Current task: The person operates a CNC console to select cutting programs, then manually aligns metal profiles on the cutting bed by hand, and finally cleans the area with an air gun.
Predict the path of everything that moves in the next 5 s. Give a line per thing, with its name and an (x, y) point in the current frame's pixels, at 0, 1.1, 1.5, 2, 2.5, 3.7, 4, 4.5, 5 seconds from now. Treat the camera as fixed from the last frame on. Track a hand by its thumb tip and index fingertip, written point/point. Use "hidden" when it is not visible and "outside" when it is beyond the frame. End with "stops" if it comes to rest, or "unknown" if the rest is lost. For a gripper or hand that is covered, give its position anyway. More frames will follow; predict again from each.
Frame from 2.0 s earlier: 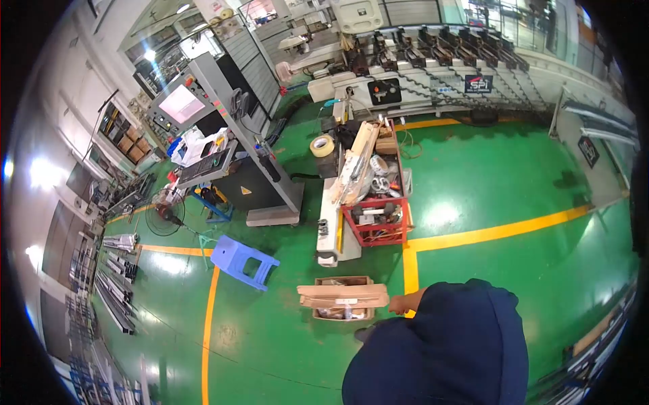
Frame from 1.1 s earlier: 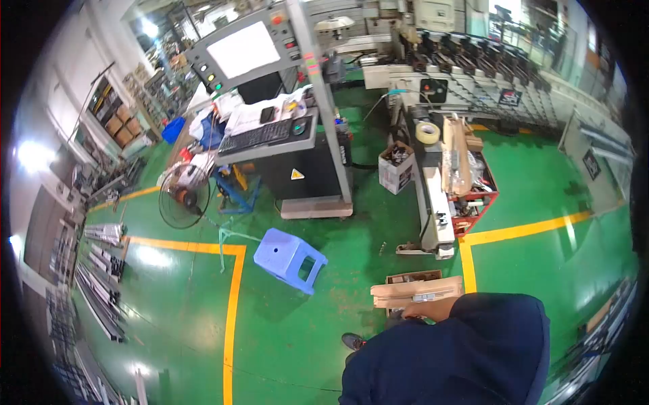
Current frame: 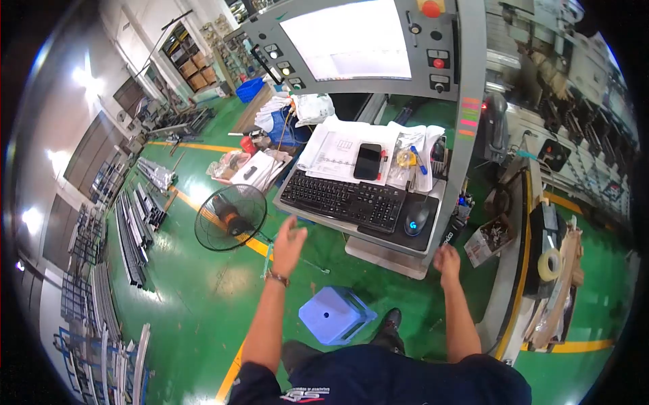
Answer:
left hand: (305, 233)/(294, 218) (317, 107)/(306, 92) (234, 192)/(212, 177) (204, 205)/(178, 198) (218, 209)/(196, 203) (313, 140)/(311, 135) stops
right hand: (442, 249)/(441, 247) (402, 218)/(413, 200) (402, 221)/(411, 205) (397, 227)/(411, 211) (399, 222)/(410, 207) stops

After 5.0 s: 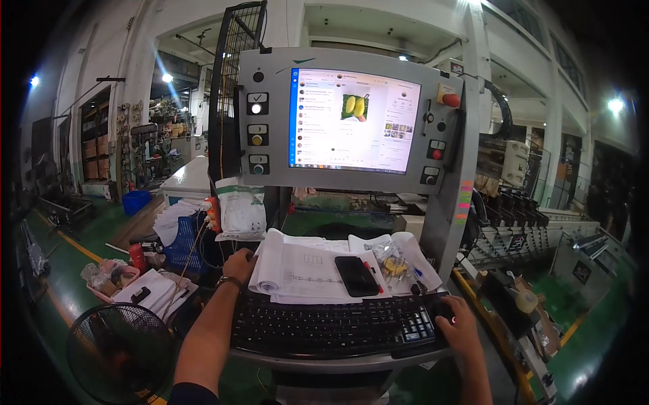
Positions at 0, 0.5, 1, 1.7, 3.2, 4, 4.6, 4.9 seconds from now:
left hand: (256, 257)/(251, 255) (256, 257)/(251, 255) (257, 257)/(251, 255) (258, 257)/(249, 253) (253, 253)/(245, 248) (254, 253)/(246, 248) (240, 230)/(234, 226) (253, 288)/(243, 268)
right hand: (439, 320)/(445, 299) (439, 320)/(444, 299) (439, 320)/(444, 299) (439, 319)/(447, 294) (422, 318)/(419, 314) (418, 326)/(414, 322) (341, 356)/(337, 343) (344, 353)/(344, 336)

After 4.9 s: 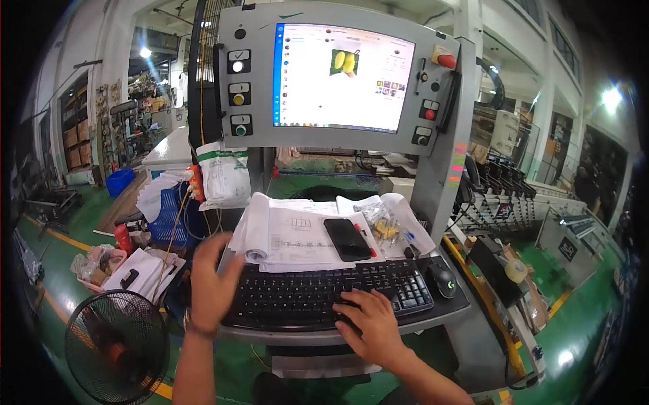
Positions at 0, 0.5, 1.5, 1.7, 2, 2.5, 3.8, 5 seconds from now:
left hand: (240, 259)/(228, 238) (270, 313)/(245, 282) (267, 311)/(243, 282) (266, 311)/(243, 283) (267, 311)/(243, 282) (268, 312)/(243, 282) (270, 318)/(240, 291) (264, 312)/(237, 286)
right hand: (341, 324)/(340, 305) (345, 305)/(356, 280) (430, 288)/(426, 282) (418, 288)/(412, 281) (428, 303)/(423, 296) (392, 307)/(388, 298) (336, 312)/(347, 293) (434, 284)/(440, 264)

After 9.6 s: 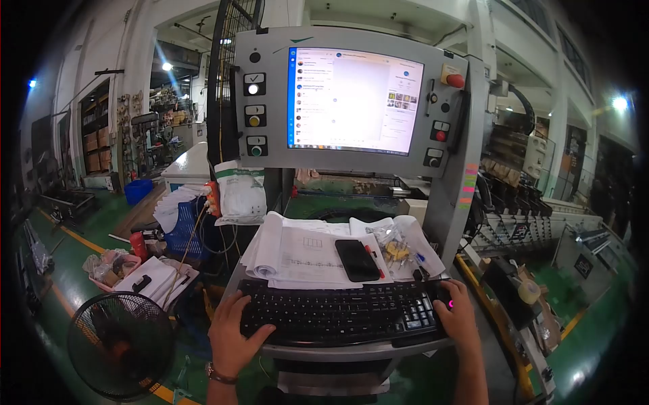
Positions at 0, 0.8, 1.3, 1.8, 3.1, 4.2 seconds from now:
left hand: (273, 328)/(245, 300) (274, 329)/(246, 301) (273, 329)/(247, 301) (268, 330)/(246, 302) (256, 302)/(241, 283) (253, 296)/(241, 288)

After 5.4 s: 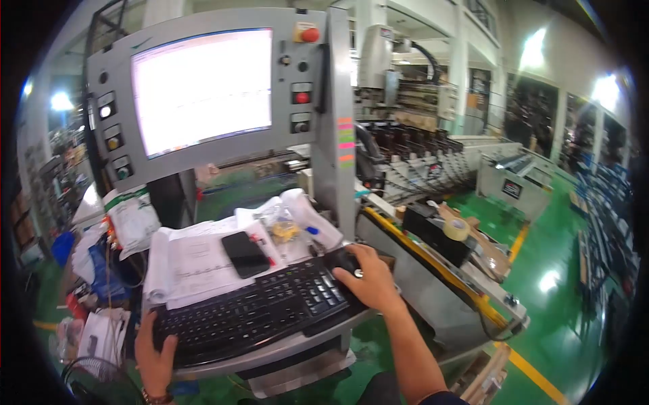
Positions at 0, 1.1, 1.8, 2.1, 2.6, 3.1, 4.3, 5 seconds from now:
right hand: (336, 271)/(350, 247) (340, 273)/(347, 249) (343, 276)/(345, 249) (347, 280)/(345, 256) (348, 280)/(345, 258) (348, 280)/(345, 258) (349, 276)/(348, 256) (342, 271)/(349, 254)

